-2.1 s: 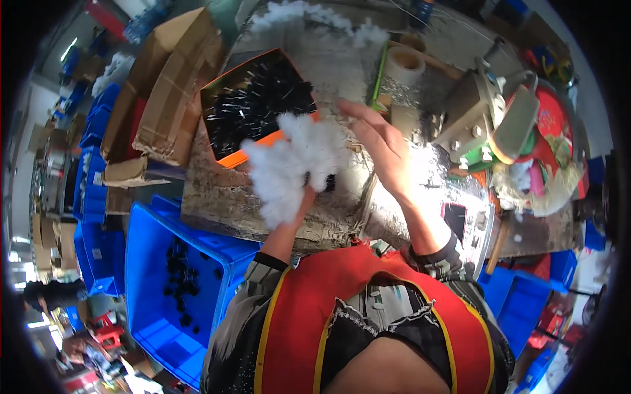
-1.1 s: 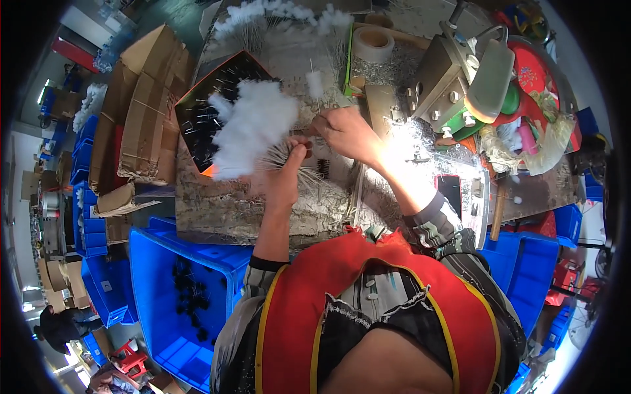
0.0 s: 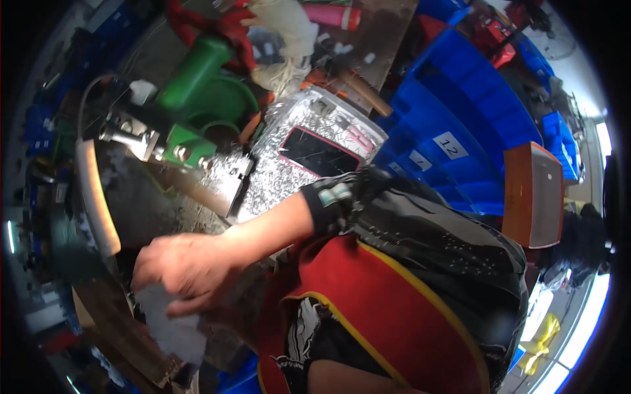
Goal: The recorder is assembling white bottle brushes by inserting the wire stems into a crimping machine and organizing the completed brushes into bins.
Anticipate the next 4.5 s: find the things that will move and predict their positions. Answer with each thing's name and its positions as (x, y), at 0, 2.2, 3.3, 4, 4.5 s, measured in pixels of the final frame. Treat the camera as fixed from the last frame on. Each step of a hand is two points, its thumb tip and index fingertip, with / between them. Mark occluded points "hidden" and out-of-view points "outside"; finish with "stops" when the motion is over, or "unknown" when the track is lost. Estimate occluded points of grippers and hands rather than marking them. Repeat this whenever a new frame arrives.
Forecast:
bundle of white bottle brushes: (174, 323) (454, 85) hidden hidden hidden
bundle of white bottle brushes: hidden hidden (128, 148) (103, 155) (106, 268)
left hand: (227, 301)/(220, 295) (388, 183)/(379, 140) (154, 148)/(138, 166) (136, 157)/(136, 157) (147, 238)/(151, 238)
right hand: (176, 305)/(148, 280) (429, 105)/(422, 103) (472, 93)/(474, 93) (431, 88)/(427, 84) (206, 216)/(206, 210)

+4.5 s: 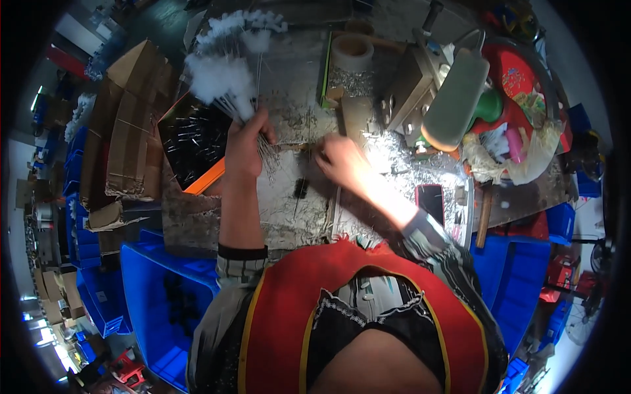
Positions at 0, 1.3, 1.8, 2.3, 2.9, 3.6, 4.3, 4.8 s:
bundle of white bottle brushes: (226, 86) (267, 96) (224, 140) (231, 160) (232, 157) (238, 153) (235, 152) (233, 124)
small bunch of white bottle brushes: hidden hidden hidden (286, 43) (278, 32) (295, 0) (272, 46) (286, 58)
left hand: (264, 110)/(264, 113) (290, 135)/(279, 124) (271, 143)/(272, 148) (276, 161)/(276, 164) (275, 159)/(277, 165) (276, 159)/(278, 165) (272, 158)/(277, 167) (272, 145)/(280, 139)
right hand: (319, 154)/(322, 150) (286, 120)/(288, 118) (302, 50)/(303, 52) (308, 40)/(310, 39) (288, 39)/(292, 37) (287, 21)/(289, 23) (277, 53)/(282, 55) (288, 79)/(285, 85)

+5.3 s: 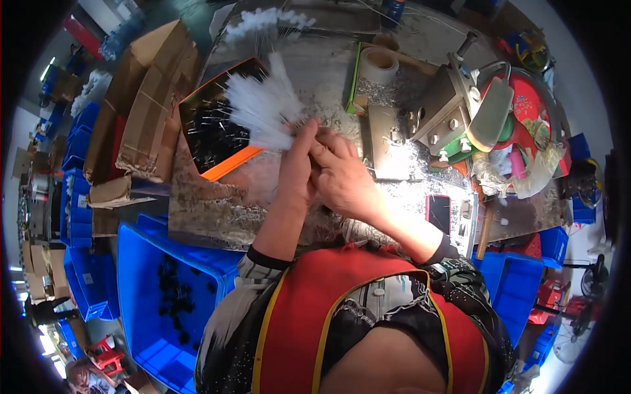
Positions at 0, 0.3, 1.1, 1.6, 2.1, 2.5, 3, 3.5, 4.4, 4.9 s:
bundle of white bottle brushes: (270, 110) (298, 126) (306, 152) (302, 147) (280, 145) (310, 125) (292, 182) (311, 156) (323, 151) (370, 164)
left hand: (310, 124)/(318, 123) (318, 159)/(315, 140) (319, 169)/(312, 149) (320, 169)/(314, 149) (304, 167)/(302, 161) (312, 174)/(310, 172) (270, 189)/(276, 189) (304, 142)/(308, 140) (328, 142)/(333, 137) (364, 147)/(369, 139)
right hand: (321, 169)/(314, 152) (375, 104)/(384, 52) (326, 126)/(338, 114) (308, 165)/(306, 135) (380, 285)/(355, 252) (370, 316)/(339, 315) (316, 186)/(318, 182) (322, 173)/(327, 157) (433, 179)/(434, 165) (502, 177)/(501, 174)

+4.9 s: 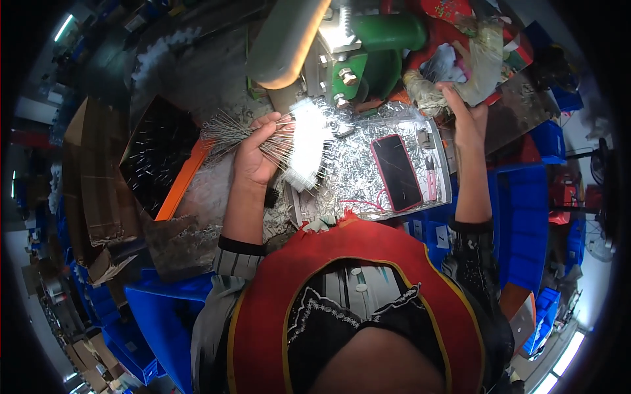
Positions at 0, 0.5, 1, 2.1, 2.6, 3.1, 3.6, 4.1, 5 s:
cloth-wrapped machine handwheel: (485, 64) (486, 49) (484, 45) (484, 49) (488, 51) (490, 56) (489, 45) (488, 45) (487, 56)
left hand: (273, 127)/(276, 117) (271, 119)/(274, 111) (272, 118)/(274, 110) (266, 115)/(267, 107) (274, 119)/(272, 110) (270, 118)/(266, 112) (268, 117)/(263, 111) (271, 110)/(266, 103) (269, 111)/(262, 106)
right hand: (448, 91)/(447, 88) (465, 69)/(464, 71) (464, 70)/(464, 73) (460, 74)/(460, 73) (464, 72)/(459, 77) (457, 82)/(454, 81) (469, 70)/(464, 71) (468, 72)/(463, 72) (452, 83)/(447, 85)

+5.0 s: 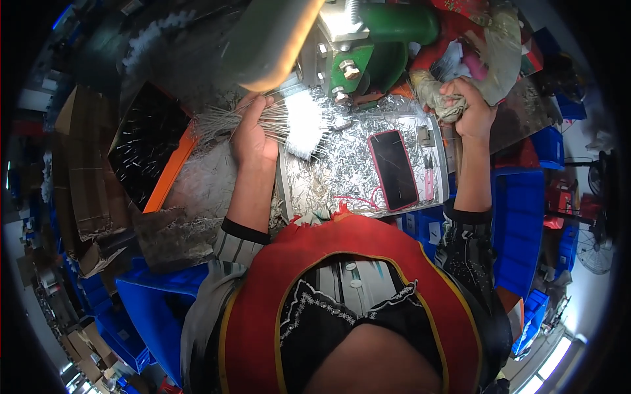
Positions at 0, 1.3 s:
right hand: (459, 81)/(454, 83) (471, 76)/(465, 81)

